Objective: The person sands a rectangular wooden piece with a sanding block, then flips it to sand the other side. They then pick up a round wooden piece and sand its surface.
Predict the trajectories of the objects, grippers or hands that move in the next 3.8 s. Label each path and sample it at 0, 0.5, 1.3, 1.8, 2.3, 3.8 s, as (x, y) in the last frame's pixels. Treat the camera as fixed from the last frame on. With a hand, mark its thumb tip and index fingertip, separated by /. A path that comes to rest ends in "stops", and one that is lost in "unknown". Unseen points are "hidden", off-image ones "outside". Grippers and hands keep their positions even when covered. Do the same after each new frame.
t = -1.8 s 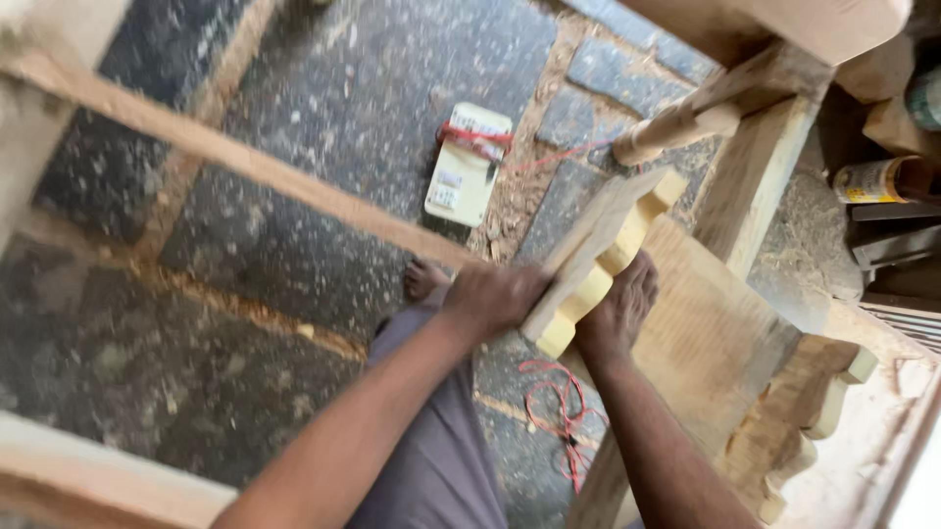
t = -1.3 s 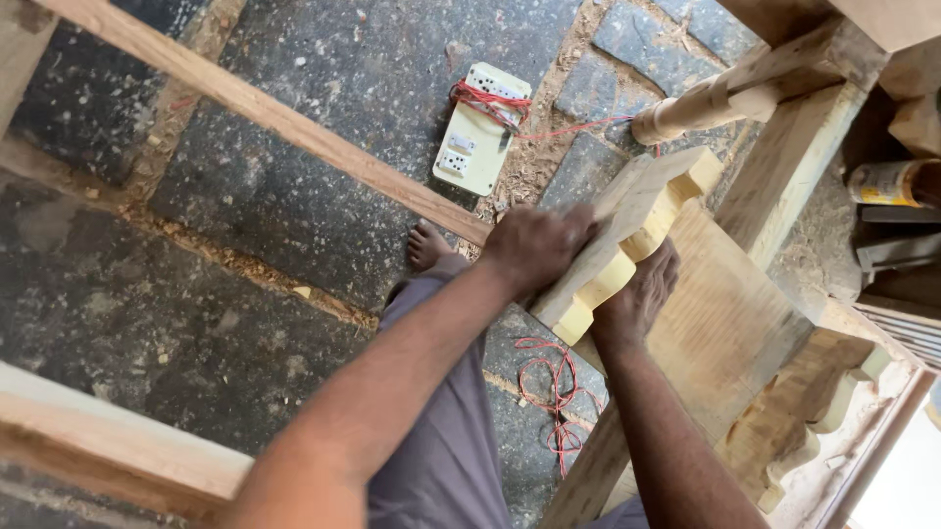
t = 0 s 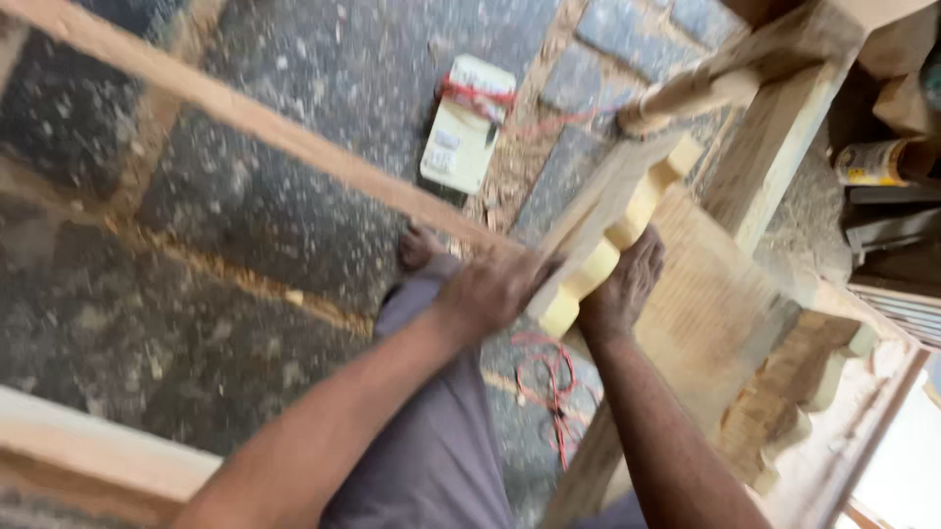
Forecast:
dark folded sandpaper block: (547, 267) (562, 251) (554, 247) (565, 238) (562, 255) (555, 241)
left hand: (568, 246)/(558, 227) (560, 259)/(576, 227) (540, 261)/(566, 232) (554, 242)/(554, 230) (559, 254)/(560, 234) (565, 250)/(561, 231)
right hand: (587, 246)/(637, 219) (584, 256)/(631, 224) (581, 242)/(634, 214) (603, 234)/(650, 211) (600, 237)/(658, 207) (570, 231)/(621, 201)

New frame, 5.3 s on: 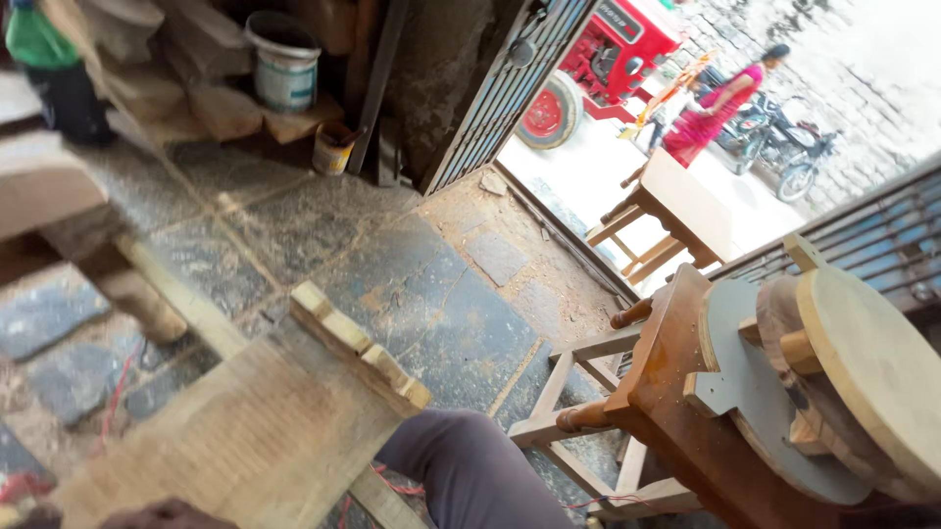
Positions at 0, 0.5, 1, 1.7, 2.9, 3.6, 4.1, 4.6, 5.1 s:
small rectangular wooden stool with scalloped legs: (243, 433) (255, 446) (255, 435) (260, 429) (275, 423) (252, 433) (245, 407) (256, 403) (244, 413)
dark folded sandpaper block: hidden hidden outside hidden outside (149, 475) (169, 467) (123, 476) (146, 479)
right hand: outside outside outside/(79, 504) outside/(48, 525) outside/(117, 502) (172, 468)/(160, 441) (152, 486)/(157, 462) (138, 493)/(156, 465) (140, 503)/(146, 482)

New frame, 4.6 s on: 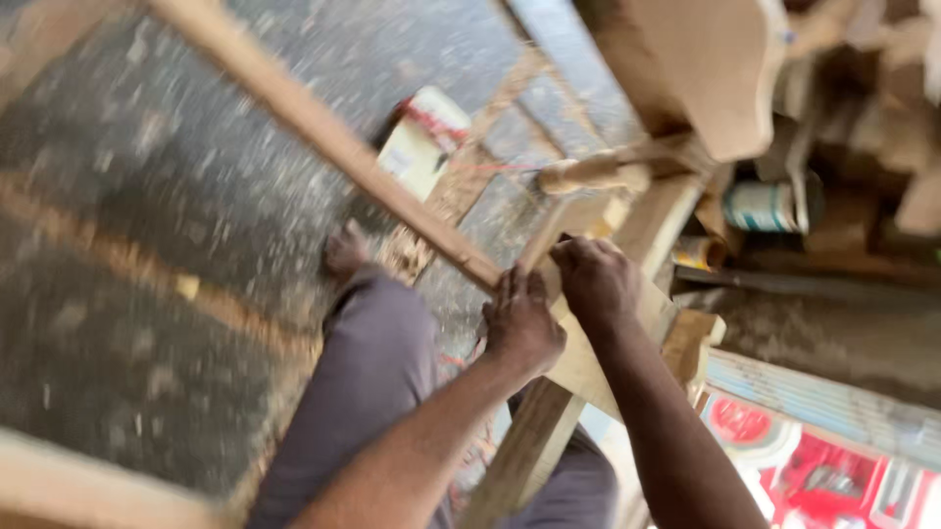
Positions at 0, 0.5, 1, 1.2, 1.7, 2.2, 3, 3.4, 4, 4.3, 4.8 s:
small rectangular wooden stool with scalloped legs: (617, 316) (615, 311) (618, 323) (615, 318) (614, 316) (615, 321) (605, 318) (605, 318) (594, 323) stops
dark folded sandpaper block: (566, 245) (567, 260) (587, 271) (555, 245) (579, 237) (557, 265) (517, 400) (449, 289) (456, 308) (478, 319) (486, 315)
left hand: (552, 321)/(530, 269) (552, 326)/(525, 268) (551, 322)/(525, 264) (545, 321)/(522, 259) (540, 325)/(520, 267) (535, 326)/(512, 260) (523, 389)/(497, 354) (474, 262)/(464, 257) (471, 305)/(475, 287) (490, 326)/(499, 307) (494, 330)/(501, 312)
right hand: (558, 259)/(571, 262) (551, 262)/(558, 259) (585, 264)/(593, 255) (551, 248)/(560, 247) (569, 241)/(571, 254) (551, 249)/(563, 256) (504, 413)/(540, 397) (501, 316)/(547, 289) (504, 285)/(546, 257) (504, 295)/(541, 267) (506, 294)/(542, 266)

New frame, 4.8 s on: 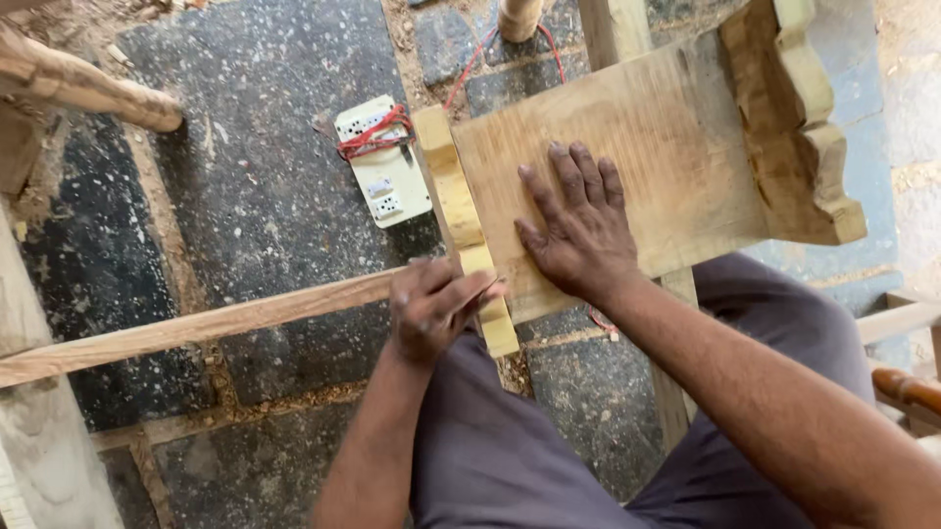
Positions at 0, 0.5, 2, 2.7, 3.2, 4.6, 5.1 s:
small rectangular wooden stool with scalloped legs: (625, 176) (620, 181) (615, 173) (621, 174) (608, 167) (589, 168) (600, 168)
dark folded sandpaper block: (482, 294) (476, 275) (462, 257) (420, 266) (399, 293) (403, 228) (425, 231)
left hand: (506, 297)/(495, 278) (484, 283)/(464, 271) (478, 249)/(459, 229) (444, 270)/(389, 238) (311, 316)/(308, 251) (407, 237)/(394, 190) (427, 242)/(431, 192)
right hand: (522, 224)/(527, 165) (518, 226)/(523, 169) (514, 225)/(519, 170) (505, 214)/(517, 150) (487, 204)/(504, 135) (457, 204)/(468, 144) (479, 210)/(488, 152)

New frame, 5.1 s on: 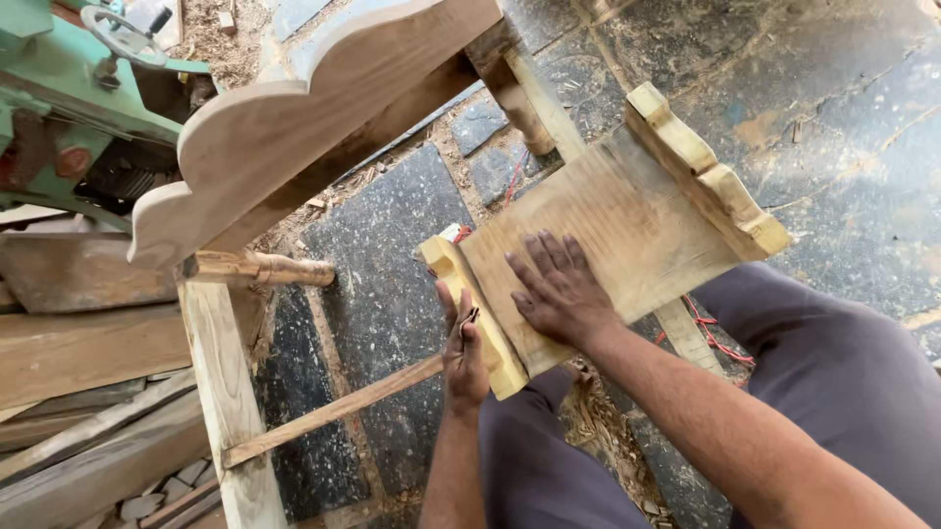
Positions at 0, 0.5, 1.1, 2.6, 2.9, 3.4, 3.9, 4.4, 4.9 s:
dark folded sandpaper block: (469, 320) (421, 398) (516, 316) (486, 335) (507, 342) (608, 337) (515, 341) (525, 353) (517, 340)
left hand: (470, 329)/(470, 292) (402, 393)/(385, 360) (416, 331)/(411, 295) (397, 321)/(433, 278) (401, 314)/(432, 276) (466, 261)/(442, 247) (457, 277)/(445, 261) (463, 276)/(449, 262) (474, 269)/(450, 257)
right hand: (517, 296)/(512, 251) (514, 287)/(514, 240) (513, 332)/(514, 323) (467, 326)/(482, 324) (491, 338)/(502, 334) (593, 340)/(596, 324) (518, 342)/(519, 337) (519, 339)/(510, 329) (511, 327)/(509, 321)

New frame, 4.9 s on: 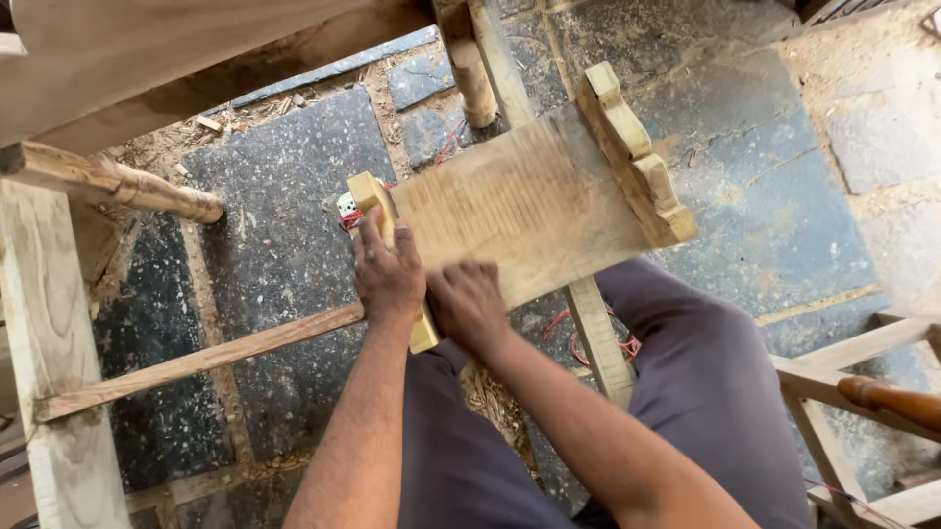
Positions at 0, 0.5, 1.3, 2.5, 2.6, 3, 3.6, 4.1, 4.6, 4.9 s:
small rectangular wooden stool with scalloped legs: (515, 210) (518, 204) (514, 214) (492, 208) (496, 207) (533, 322) (489, 227) (489, 240) (484, 247) (481, 242)
dark folded sandpaper block: (434, 301) (401, 214) (434, 312) (643, 190) (641, 185) (729, 297) (663, 64) (633, 127) (636, 160) (586, 232)
left hand: (400, 222)/(375, 206) (390, 221)/(376, 204) (385, 233)/(377, 218) (414, 289)/(381, 270) (411, 294)/(381, 272) (373, 344)/(342, 319) (322, 291)/(334, 270) (347, 268)/(348, 260) (420, 279)/(379, 242) (493, 249)/(484, 203)
right hand: (430, 288)/(428, 281) (408, 238)/(411, 232) (434, 304)/(428, 288) (643, 193)/(632, 187) (641, 187)/(630, 184) (731, 283)/(721, 279) (670, 69)/(674, 65) (639, 118)/(624, 116) (638, 161)/(636, 157) (592, 251)/(586, 226)

